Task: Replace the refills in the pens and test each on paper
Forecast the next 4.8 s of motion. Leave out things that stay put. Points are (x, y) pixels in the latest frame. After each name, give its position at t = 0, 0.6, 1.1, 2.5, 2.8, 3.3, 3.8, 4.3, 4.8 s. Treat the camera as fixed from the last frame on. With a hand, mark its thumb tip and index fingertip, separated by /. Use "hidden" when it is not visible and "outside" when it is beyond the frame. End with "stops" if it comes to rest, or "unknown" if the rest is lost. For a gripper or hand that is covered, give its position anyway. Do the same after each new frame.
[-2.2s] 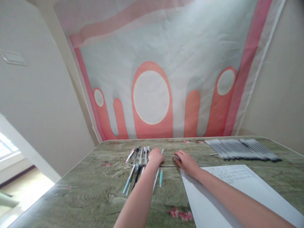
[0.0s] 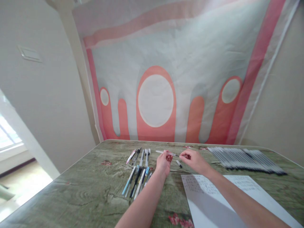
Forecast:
white translucent pen: (164, 153) (169, 155) (171, 157) (169, 158) (169, 158) (170, 157) stops
small black pen end plug: (181, 166) (181, 166) hidden (179, 159) (179, 159) (181, 159) stops
left hand: (166, 151)/(168, 151) (169, 153)/(171, 153) (171, 155)/(173, 156) (169, 156)/(171, 156) (169, 156)/(171, 156) (170, 155)/(171, 156) stops
right hand: (181, 156)/(181, 159) (182, 155)/(182, 156) (180, 166)/(182, 167) (180, 160)/(180, 160) (180, 160)/(180, 160) (181, 156)/(183, 165) (181, 156)/(183, 161) (181, 156)/(183, 161) (182, 155)/(184, 164)

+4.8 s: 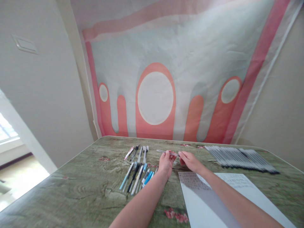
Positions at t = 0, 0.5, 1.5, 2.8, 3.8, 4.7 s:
white translucent pen: (167, 153) (167, 152) (168, 152) (264, 186) (255, 184) (256, 183)
small black pen end plug: (179, 156) (179, 155) (180, 154) (288, 190) (272, 182) (272, 183)
left hand: (168, 151)/(170, 152) (168, 151)/(170, 152) (169, 149)/(171, 151) outside/(250, 217) outside/(249, 214) unknown
right hand: (180, 152)/(181, 161) (180, 153)/(181, 159) (181, 150)/(181, 159) (243, 182)/(243, 184) (240, 182)/(242, 187) (239, 181)/(242, 187)

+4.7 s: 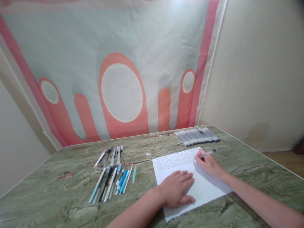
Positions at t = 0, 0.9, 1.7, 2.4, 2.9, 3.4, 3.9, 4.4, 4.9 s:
white translucent pen: (206, 155) (206, 155) (206, 155) (172, 151) (154, 147) (152, 162) stops
small black pen end plug: (214, 151) (214, 150) (218, 152) (178, 152) (161, 146) (160, 175) (162, 174) stops
right hand: (196, 157)/(198, 160) (197, 157)/(199, 160) (197, 157)/(197, 158) (163, 149)/(160, 149) (147, 145)/(145, 147) (147, 159)/(142, 153) (148, 161)/(145, 157) stops

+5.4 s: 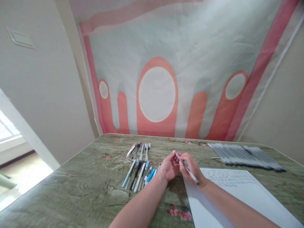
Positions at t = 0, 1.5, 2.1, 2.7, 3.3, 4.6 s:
white translucent pen: (187, 168) (184, 160) (186, 159) (187, 165) (185, 164) (177, 156)
small black pen end plug: (198, 183) (186, 172) (188, 174) (197, 175) (195, 175) hidden
left hand: (175, 151)/(178, 154) (169, 151)/(171, 155) (176, 152)/(176, 154) (173, 152)/(173, 153) (178, 154)/(173, 151) (179, 153)/(169, 147)
right hand: (181, 164)/(179, 160) (180, 159)/(178, 156) (181, 157)/(178, 153) (180, 160)/(178, 159) (181, 160)/(182, 161) (182, 165)/(178, 165)

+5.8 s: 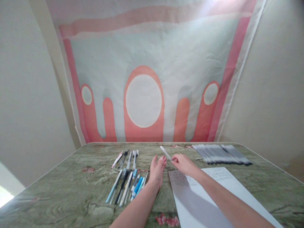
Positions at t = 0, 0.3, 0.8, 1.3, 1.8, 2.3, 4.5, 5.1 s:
white translucent pen: (168, 156) (190, 149) (196, 151) hidden hidden hidden hidden hidden
clear pen cap: (163, 149) (187, 145) (192, 147) hidden hidden hidden hidden hidden
left hand: (163, 158)/(157, 155) (164, 158)/(159, 156) (165, 159)/(161, 156) (157, 164)/(157, 161) (133, 162)/(134, 161) (135, 162)/(135, 161) (156, 158)/(158, 156) (160, 159)/(162, 156)
right hand: (173, 162)/(172, 163) (194, 153)/(195, 155) (201, 155)/(201, 156) (183, 160)/(187, 163) (178, 163)/(180, 165) (178, 162)/(180, 165) unknown

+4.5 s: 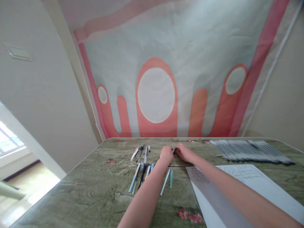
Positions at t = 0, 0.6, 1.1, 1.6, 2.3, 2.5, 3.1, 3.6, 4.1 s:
frosted white pen barrel: hidden hidden (172, 156) (177, 156) (174, 151) (174, 150) (173, 144) (167, 147) (151, 145)
thin black ink refill: hidden hidden hidden hidden (179, 154) (179, 154) (179, 146) (176, 148) (173, 153)
clear pen cap: hidden (179, 151) hidden hidden (186, 154) (186, 154) (186, 154) hidden hidden
left hand: (172, 153)/(174, 151) (177, 154)/(178, 151) (176, 152)/(177, 150) (181, 152)/(180, 149) (176, 156)/(175, 150) (175, 158)/(175, 152) (180, 147)/(177, 142) (165, 138)/(165, 139) (147, 140)/(147, 139)

